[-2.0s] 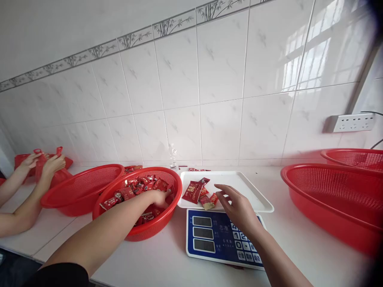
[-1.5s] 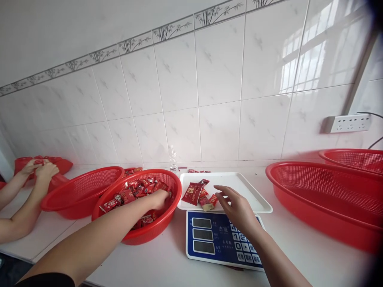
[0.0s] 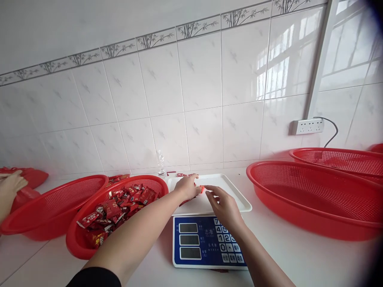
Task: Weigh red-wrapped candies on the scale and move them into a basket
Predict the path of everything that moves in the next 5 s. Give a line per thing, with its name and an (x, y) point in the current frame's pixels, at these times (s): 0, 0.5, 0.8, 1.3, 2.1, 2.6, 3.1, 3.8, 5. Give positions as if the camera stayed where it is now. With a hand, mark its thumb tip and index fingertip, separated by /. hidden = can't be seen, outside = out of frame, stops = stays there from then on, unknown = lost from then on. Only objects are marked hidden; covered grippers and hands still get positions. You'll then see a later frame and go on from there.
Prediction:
bunch of red-wrapped candies: (199, 191) (197, 194) (192, 193) (94, 169) (61, 211) stops
left hand: (200, 189)/(198, 180) (202, 196)/(203, 192) (198, 190)/(198, 185) (101, 169)/(100, 167) (127, 216)/(133, 205) (142, 228)/(149, 220) (146, 237)/(159, 206) unknown
right hand: (208, 191)/(203, 188) (207, 192)/(202, 189) (207, 192)/(203, 189) (204, 196)/(202, 192) (202, 197)/(202, 193) (202, 197)/(199, 195) (201, 198)/(199, 195) (202, 197)/(199, 195) (212, 193)/(210, 190)

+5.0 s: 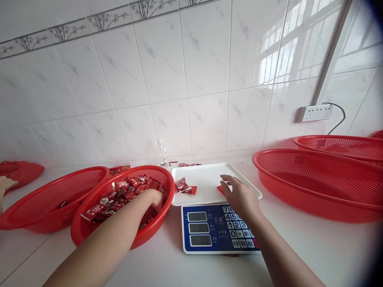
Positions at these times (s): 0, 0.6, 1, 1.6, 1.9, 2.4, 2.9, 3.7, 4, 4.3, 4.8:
bunch of small red-wrapped candies: (185, 187) (185, 187) (192, 189) (191, 186) (194, 186) (197, 188) stops
left hand: (159, 219)/(162, 215) (172, 174)/(171, 169) (188, 191)/(186, 186) (184, 185)/(188, 182) (186, 189)/(193, 175) (163, 181)/(165, 181) (165, 217)/(165, 212) (167, 204)/(169, 207) unknown
right hand: (222, 182)/(218, 179) (213, 188)/(208, 183) (212, 190)/(213, 196) (203, 201)/(197, 191) (203, 204)/(197, 198) (211, 187)/(206, 182) (212, 185)/(208, 182) (214, 184)/(209, 181) (214, 184)/(208, 182) (215, 183)/(210, 181) (216, 184)/(211, 180)

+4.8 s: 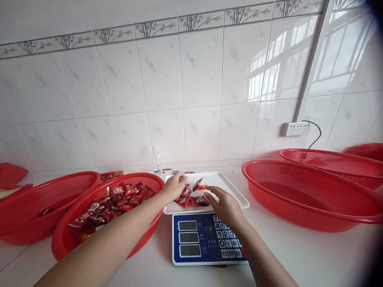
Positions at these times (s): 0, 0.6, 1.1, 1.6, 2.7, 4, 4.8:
bunch of small red-wrapped candies: (191, 196) (179, 198) (177, 194) (181, 190) (180, 188) (193, 187) (240, 159)
left hand: (188, 178)/(186, 181) (176, 212)/(174, 186) (174, 217)/(171, 185) (171, 204)/(168, 183) (165, 186)/(169, 185) (168, 192)/(170, 188) (168, 192)/(171, 192)
right hand: (206, 192)/(202, 189) (184, 190)/(188, 177) (186, 199)/(176, 187) (200, 187)/(197, 187) (180, 188)/(183, 177) (188, 187)/(187, 184) (238, 155)/(241, 157)

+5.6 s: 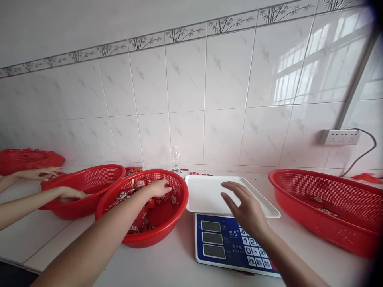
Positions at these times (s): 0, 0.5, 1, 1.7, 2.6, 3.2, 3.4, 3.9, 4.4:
left hand: (172, 189)/(170, 186) (167, 197)/(160, 195) (151, 233)/(151, 207) (162, 193)/(163, 189) (166, 204)/(163, 203) (146, 204)/(146, 202) (155, 201)/(156, 196) (172, 216)/(174, 198) (176, 214)/(175, 199)
right hand: (223, 193)/(222, 185) (234, 203)/(230, 199) (232, 203)/(227, 198) (233, 205)/(227, 200) (229, 203)/(224, 190) (227, 204)/(220, 200) (227, 202)/(221, 196) (226, 203)/(220, 195) (236, 158)/(230, 147)

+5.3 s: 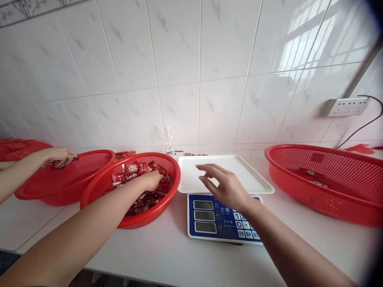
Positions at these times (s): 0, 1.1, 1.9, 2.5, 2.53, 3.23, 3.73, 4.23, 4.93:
red and white candy packet: hidden hidden (158, 189) (187, 168) (203, 182) stops
dark red snack packet: hidden hidden hidden hidden hidden hidden (162, 178) (140, 164) (154, 157)
right hand: (203, 177)/(196, 166) (225, 176)/(218, 173) (222, 178)/(215, 176) stops

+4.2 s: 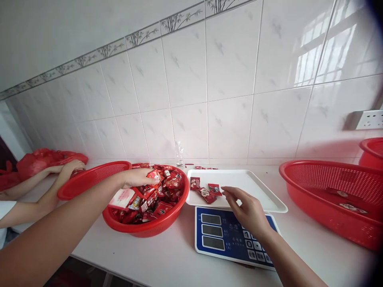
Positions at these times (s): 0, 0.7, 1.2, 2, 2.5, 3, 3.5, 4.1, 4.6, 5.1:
red and white candy packet: (206, 195) (206, 195) (206, 195) (206, 195) (219, 197) (219, 196) (223, 197) stops
dark red snack packet: (154, 175) (166, 169) (213, 188) (210, 186) (209, 187) (209, 186) (213, 179) stops
bright red square snack packet: hidden hidden hidden hidden (175, 179) (191, 184) (211, 190) (207, 191) stops
small red and white candy: hidden hidden hidden hidden hidden hidden hidden hidden (170, 194) (187, 177)
left hand: (162, 184)/(163, 181) (172, 178)/(169, 175) (215, 197)/(209, 181) (176, 196)/(177, 184) (171, 190)/(175, 173) unknown

